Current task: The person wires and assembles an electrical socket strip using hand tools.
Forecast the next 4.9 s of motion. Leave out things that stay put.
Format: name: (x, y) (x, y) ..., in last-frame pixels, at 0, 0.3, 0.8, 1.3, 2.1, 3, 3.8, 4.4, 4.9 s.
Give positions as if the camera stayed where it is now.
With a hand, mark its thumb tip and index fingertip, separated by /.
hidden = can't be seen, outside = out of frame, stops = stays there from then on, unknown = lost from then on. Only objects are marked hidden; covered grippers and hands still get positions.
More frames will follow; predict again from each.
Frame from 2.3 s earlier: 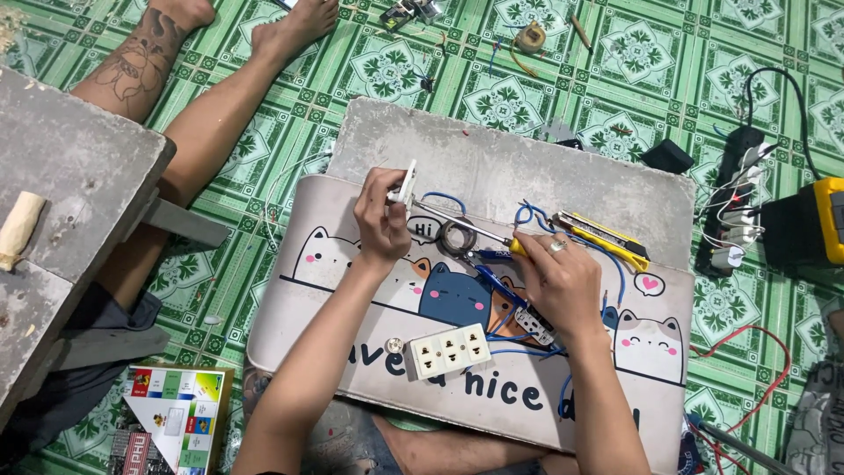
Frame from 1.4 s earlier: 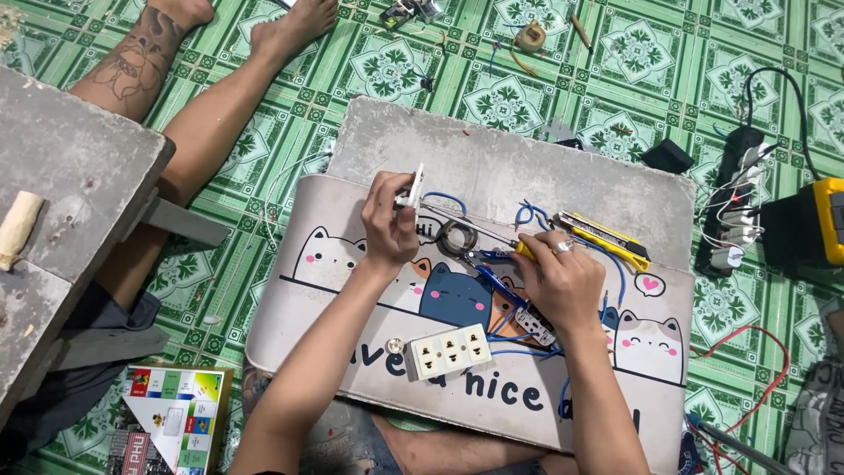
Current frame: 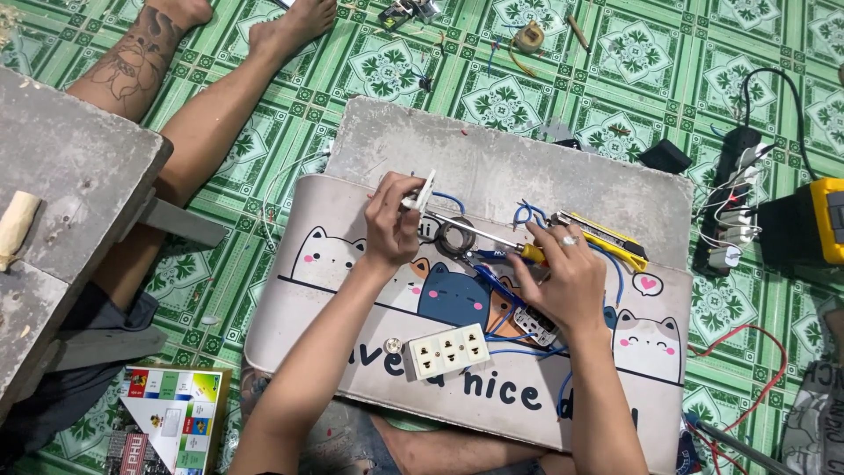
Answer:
white switch plate: (422, 198) (412, 190) (410, 187) (410, 185) (408, 189) (418, 198) (427, 203) stops
screwdriver with yellow and red handle: (501, 240) (495, 239) (495, 238) (494, 238) (513, 231) (515, 229) (521, 226) stops
left hand: (409, 215)/(426, 186) (401, 206)/(416, 181) (399, 199)/(415, 180) (395, 178)/(414, 178) (358, 169)/(431, 168) (378, 183)/(425, 171) (384, 184)/(426, 161) (396, 198)/(427, 170) (395, 201)/(428, 182)
right hand: (510, 250)/(525, 230) (511, 250)/(516, 243) (516, 251)/(515, 238) (517, 248)/(515, 245) (542, 235)/(544, 243) (543, 238)/(546, 239) (543, 238)/(551, 238) stops

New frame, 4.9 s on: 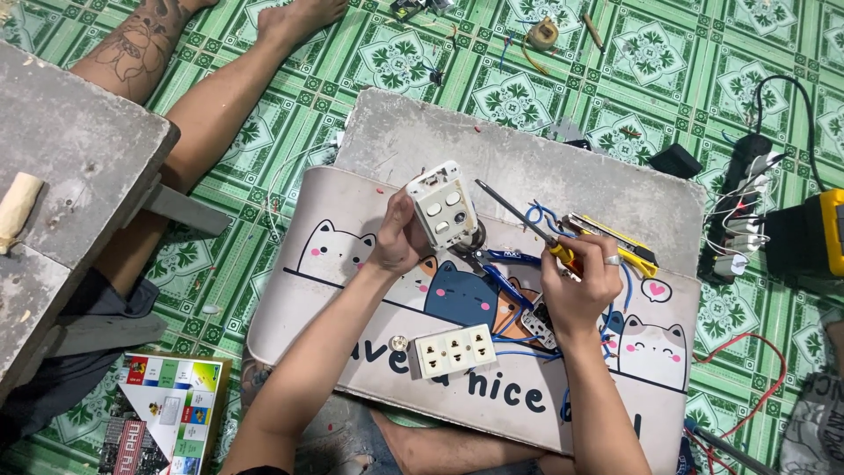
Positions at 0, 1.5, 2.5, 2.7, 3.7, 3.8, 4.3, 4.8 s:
white switch plate: (443, 206) (425, 169) (426, 170) stops
screwdriver with yellow and red handle: (533, 228) (514, 224) (501, 236) stops
left hand: (406, 198)/(440, 180) (407, 165)/(419, 147) (429, 180)/(429, 142) (429, 179)/(428, 142) (442, 177)/(444, 150) stops
right hand: (555, 241)/(565, 239) (528, 249)/(535, 239) (519, 258)/(522, 248) (519, 260)/(522, 249) (522, 250)/(534, 245) (526, 258)/(531, 253) (522, 259)/(537, 252) (518, 264)/(532, 256)

